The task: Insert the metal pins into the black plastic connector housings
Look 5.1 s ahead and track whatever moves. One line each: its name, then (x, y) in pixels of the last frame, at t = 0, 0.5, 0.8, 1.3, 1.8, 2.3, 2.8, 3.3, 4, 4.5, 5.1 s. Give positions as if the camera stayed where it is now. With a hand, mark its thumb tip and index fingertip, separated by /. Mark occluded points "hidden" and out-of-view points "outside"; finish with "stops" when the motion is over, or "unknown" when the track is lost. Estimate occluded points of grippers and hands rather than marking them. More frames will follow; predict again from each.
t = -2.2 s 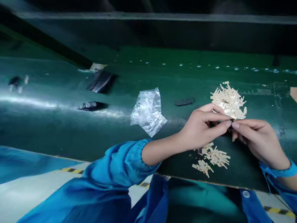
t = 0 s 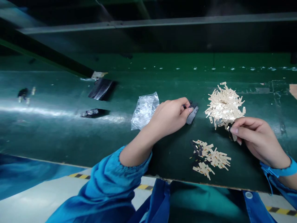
black plastic housing: (192, 115) (217, 125) (221, 128) (222, 128) stops
left hand: (190, 110)/(187, 113) (217, 127)/(221, 119) (219, 139)/(224, 116) (217, 141)/(226, 117) (216, 141)/(227, 117) (217, 142)/(229, 118) (217, 142)/(229, 118) (219, 139)/(225, 117) (220, 141)/(228, 119) (220, 140)/(227, 118) (220, 140)/(226, 117)
right hand: (228, 130)/(231, 132) (228, 126)/(230, 127) (227, 126)/(229, 128) (228, 127)/(229, 127) (229, 127)/(231, 127) (228, 127)/(229, 129) (225, 130)/(230, 130) (226, 128)/(229, 131) (226, 131)/(231, 136) (225, 131)/(231, 136) (223, 134)/(230, 133)

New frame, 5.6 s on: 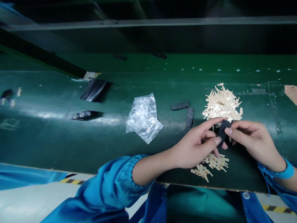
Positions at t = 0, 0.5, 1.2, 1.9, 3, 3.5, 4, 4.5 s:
black plastic housing: (223, 132) (223, 133) (226, 143) (229, 140) (237, 74) (260, 58) stops
small black and gold contact strip: hidden hidden hidden hidden hidden hidden (216, 148) (222, 142)
left hand: (222, 141)/(225, 119) (224, 138)/(226, 119) (221, 144)/(233, 129) (223, 143)/(235, 138) (198, 111)/(200, 99) (210, 155)/(205, 150) (214, 155)/(209, 158) (222, 137)/(220, 143)
right hand: (222, 133)/(228, 142) (227, 134)/(231, 141) (243, 124)/(239, 128) (237, 132)/(241, 135) (233, 88)/(242, 88) (218, 154)/(218, 157) (218, 148)/(221, 155) (222, 146)/(225, 152)

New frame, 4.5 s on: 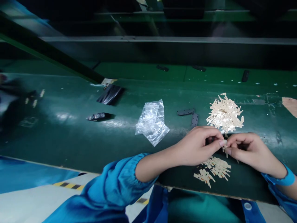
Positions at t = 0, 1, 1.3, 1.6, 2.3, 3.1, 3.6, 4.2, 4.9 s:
small black and gold contact strip: (225, 147) (227, 135) (228, 137) (227, 137) (228, 136) (229, 140) (229, 136) (229, 138) (233, 146)
left hand: (225, 142)/(223, 148) (218, 133)/(222, 133) (221, 136)/(224, 134) (223, 138)/(225, 141) (224, 139)/(227, 142) (227, 141)/(223, 142) (229, 140)/(230, 144) (226, 141)/(227, 145) (242, 144)/(225, 148)
right hand: (225, 151)/(228, 157) (229, 139)/(227, 143) (231, 140)/(229, 146) (231, 141)/(231, 144) (232, 138)/(229, 142) (232, 142)/(232, 144) (230, 137)/(232, 138) (228, 138)/(230, 140) (231, 141)/(233, 146)

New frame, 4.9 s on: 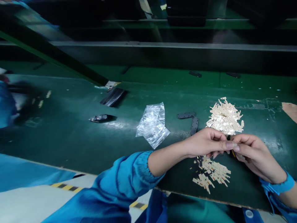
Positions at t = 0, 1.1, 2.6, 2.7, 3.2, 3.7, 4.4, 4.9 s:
black plastic housing: (194, 125) (213, 129) (220, 138) stops
small black and gold contact strip: (232, 151) (226, 139) hidden hidden hidden hidden hidden hidden
left hand: (242, 149)/(225, 152) (213, 131)/(217, 131) (219, 150)/(226, 128) stops
right hand: (231, 145)/(232, 151) (226, 139)/(227, 142) (224, 137)/(225, 140) (224, 137)/(225, 140) (223, 138)/(224, 140) (223, 138)/(225, 141) (222, 137)/(224, 141) (222, 140)/(225, 144)

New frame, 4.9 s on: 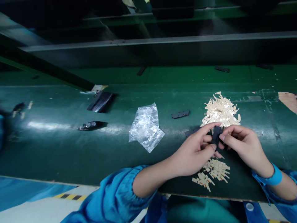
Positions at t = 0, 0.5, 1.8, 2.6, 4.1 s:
black plastic housing: (216, 137) (216, 137) (219, 140) (219, 143) (213, 151)
left hand: (216, 148)/(221, 125) (216, 148)/(222, 125) (218, 150)/(225, 128) (221, 145)/(229, 129) (213, 147)/(218, 142)
right hand: (219, 137)/(222, 141) (219, 137)/(223, 142) (220, 137)/(227, 148) (220, 145)/(222, 148) (215, 156)/(220, 159)

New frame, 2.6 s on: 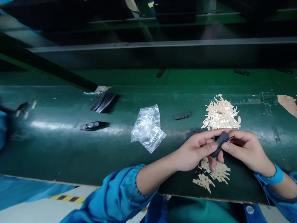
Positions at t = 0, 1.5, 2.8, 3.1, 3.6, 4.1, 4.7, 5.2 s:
black plastic housing: (220, 144) (214, 151) (236, 73) stops
small black and gold contact strip: hidden hidden (217, 147) (214, 145) (217, 137) (218, 137) (220, 140) (219, 143)
left hand: (222, 146)/(229, 131) (214, 147)/(218, 143) (212, 146)/(217, 148) (213, 141)/(213, 149) (213, 137)/(213, 134) (214, 141)/(221, 141) (212, 127)/(210, 130) (216, 143)/(217, 145)
right hand: (221, 146)/(223, 149) (215, 157)/(220, 160) (217, 151)/(224, 154) (218, 146)/(216, 151) (222, 141)/(219, 146) (221, 141)/(219, 145) (224, 142)/(222, 148) (224, 144)/(225, 151)

